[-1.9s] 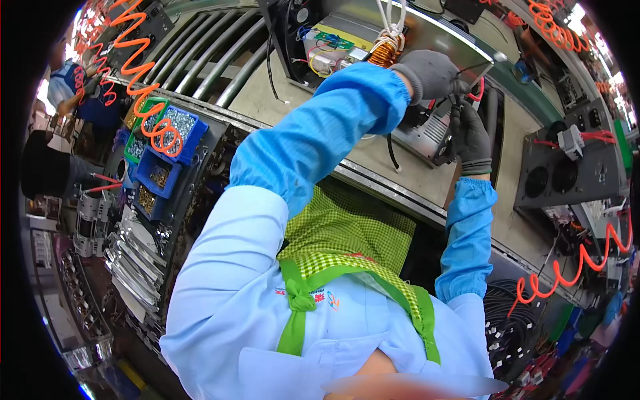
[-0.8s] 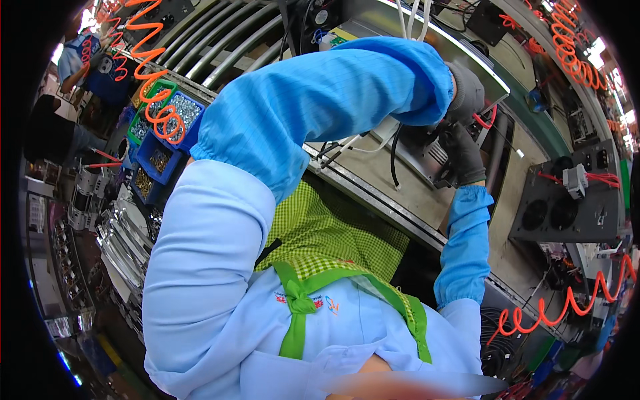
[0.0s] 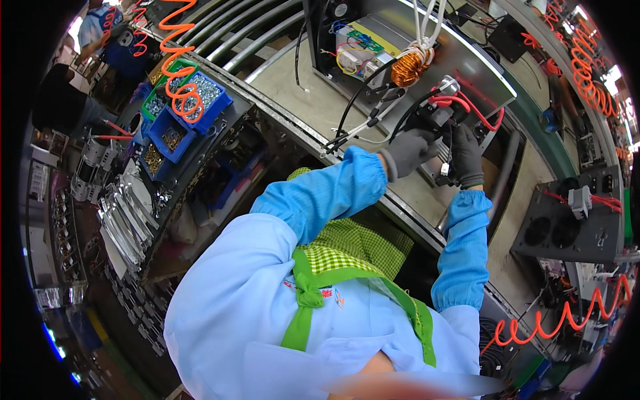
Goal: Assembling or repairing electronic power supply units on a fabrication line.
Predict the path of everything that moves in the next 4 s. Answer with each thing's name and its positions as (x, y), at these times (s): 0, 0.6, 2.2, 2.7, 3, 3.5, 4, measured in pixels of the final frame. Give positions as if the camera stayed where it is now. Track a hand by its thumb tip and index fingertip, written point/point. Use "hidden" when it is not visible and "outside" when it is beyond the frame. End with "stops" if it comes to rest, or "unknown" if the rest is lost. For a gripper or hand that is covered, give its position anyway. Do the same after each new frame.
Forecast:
thin black wire with white connector: (449, 150) (439, 152) (429, 160) (431, 161) (434, 166) (428, 170) (430, 178)
left hand: (431, 149)/(435, 140) (446, 122)/(447, 119) (453, 120)/(454, 119) (459, 117)/(459, 116) (464, 121)/(463, 123) (467, 116)/(465, 122) (464, 121)/(465, 123)

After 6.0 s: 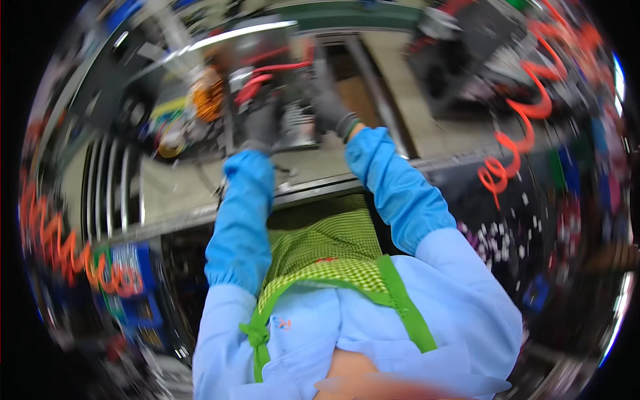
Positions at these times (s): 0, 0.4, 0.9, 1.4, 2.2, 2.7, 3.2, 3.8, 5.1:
pneumatic screwdriver: hidden hidden (536, 250) (541, 173) (413, 155) (368, 104) (361, 102) (355, 89) hidden
square metal rectifier with red wires: (240, 80) (240, 80) (240, 80) (240, 80) (240, 80) (245, 60) (240, 67) (235, 76) hidden
left hand: (279, 112)/(281, 95) (273, 121)/(276, 110) (366, 211)/(372, 205) (520, 204)/(517, 134) (384, 157)/(380, 115) (264, 89)/(268, 85) (267, 87)/(267, 83) (265, 92)/(270, 88) (269, 100)/(273, 82)
right hand: (299, 103)/(296, 87) (516, 182)/(518, 172) (550, 214)/(558, 210) (593, 96)/(581, 99) (429, 180)/(433, 160) (383, 125)/(395, 105) (376, 120)/(385, 101) (372, 104)/(377, 83) (310, 38)/(308, 36)

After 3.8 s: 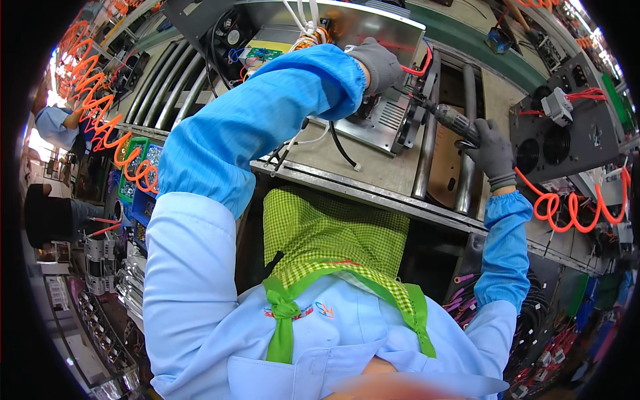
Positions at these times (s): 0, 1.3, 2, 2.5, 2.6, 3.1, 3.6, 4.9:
square metal rectifier with red wires: (352, 50) hidden hidden hidden hidden hidden (385, 62) (385, 62)
left hand: (372, 79)/(378, 77) (372, 88)/(384, 73) (381, 75)/(398, 64) (385, 69)/(399, 58) (383, 70)/(397, 58) (424, 105)/(460, 76) (473, 328)/(512, 310) (360, 185)/(372, 166)
right hand: (463, 145)/(478, 127) (433, 48)/(431, 44) (495, 180)/(499, 172) (512, 358)/(515, 359) (506, 352)/(508, 351) outside (521, 336)/(522, 330) unknown

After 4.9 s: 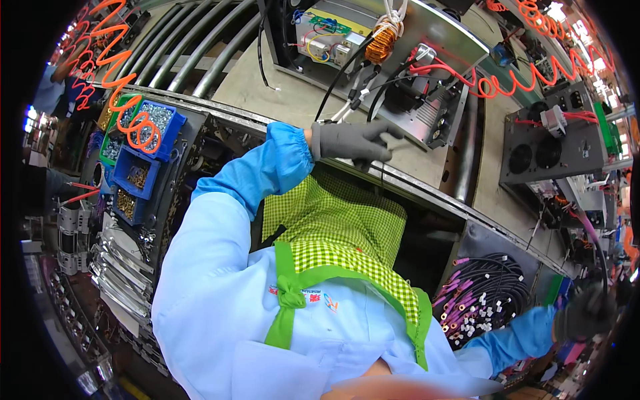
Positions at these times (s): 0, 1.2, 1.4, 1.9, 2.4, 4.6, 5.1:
black cable with purple-sleeved ring terminal: (598, 250) (435, 169) (471, 247) (428, 144) (494, 139) (529, 161) (514, 167)
steel bolt with nut and washers: hidden hidden hidden hidden hidden (88, 89) (407, 160)
left hand: (390, 159)/(396, 144) (398, 198)/(413, 155) (404, 198)/(426, 152) (164, 93)/(130, 81) (114, 152)/(108, 153) (79, 87)/(86, 76) (410, 166)/(408, 158)
right hand: (607, 294)/(607, 289) (472, 163)/(454, 165) (446, 164)/(436, 175) (467, 151)/(448, 127) (531, 147)/(525, 121) (540, 177)/(544, 161) (539, 184)/(524, 162)

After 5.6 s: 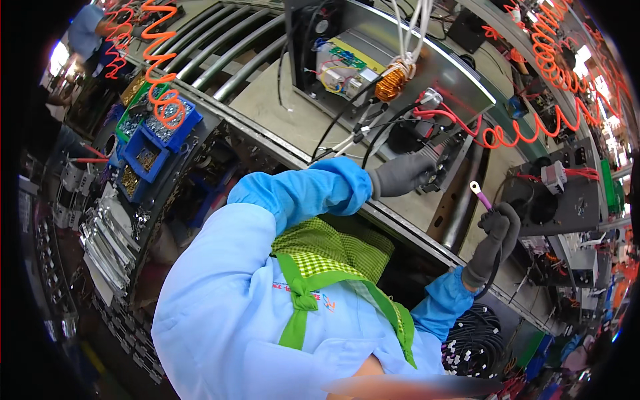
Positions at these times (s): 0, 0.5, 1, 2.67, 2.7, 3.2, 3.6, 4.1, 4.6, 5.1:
black cable with purple-sleeved ring terminal: (493, 212) (479, 179) (474, 174) (476, 173) (476, 172) (474, 169) (473, 167) (475, 170) stops
left hand: (428, 180)/(432, 169) (435, 163)/(432, 157) (437, 155)/(439, 150) (450, 162)/(452, 161) (450, 163)/(452, 161) (448, 160)/(451, 160) (446, 154)/(449, 154) stops
right hand: (506, 218)/(499, 207) (478, 166)/(476, 163) (457, 145)/(456, 146) (462, 139)/(467, 135) (461, 139)/(467, 134) (460, 138)/(465, 132) (455, 136)/(462, 127) (453, 142)/(457, 136) stops

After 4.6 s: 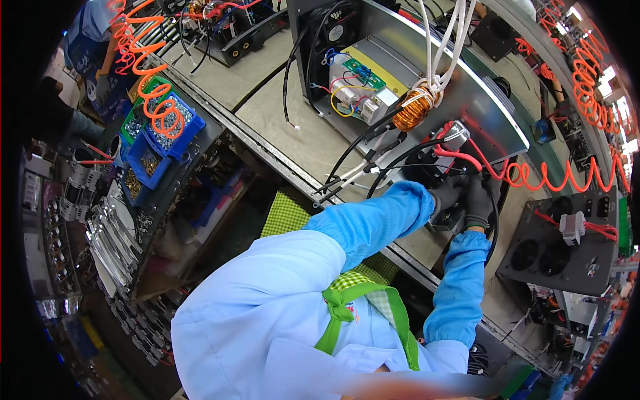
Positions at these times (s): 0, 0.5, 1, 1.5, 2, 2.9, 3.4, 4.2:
black cable with purple-sleeved ring terminal: (495, 208) (495, 209) (495, 208) (495, 207) (496, 207) (503, 198) (500, 197) (496, 203)
small steel wrench: hidden hidden hidden hidden hidden (189, 167) (165, 174) (431, 224)
left hand: (467, 186)/(469, 185) (467, 188)/(469, 183) (461, 189)/(467, 180) (464, 187)/(468, 182) (465, 185)/(469, 179) (170, 186)/(171, 184) (160, 193)/(157, 184) (436, 221)/(434, 225)

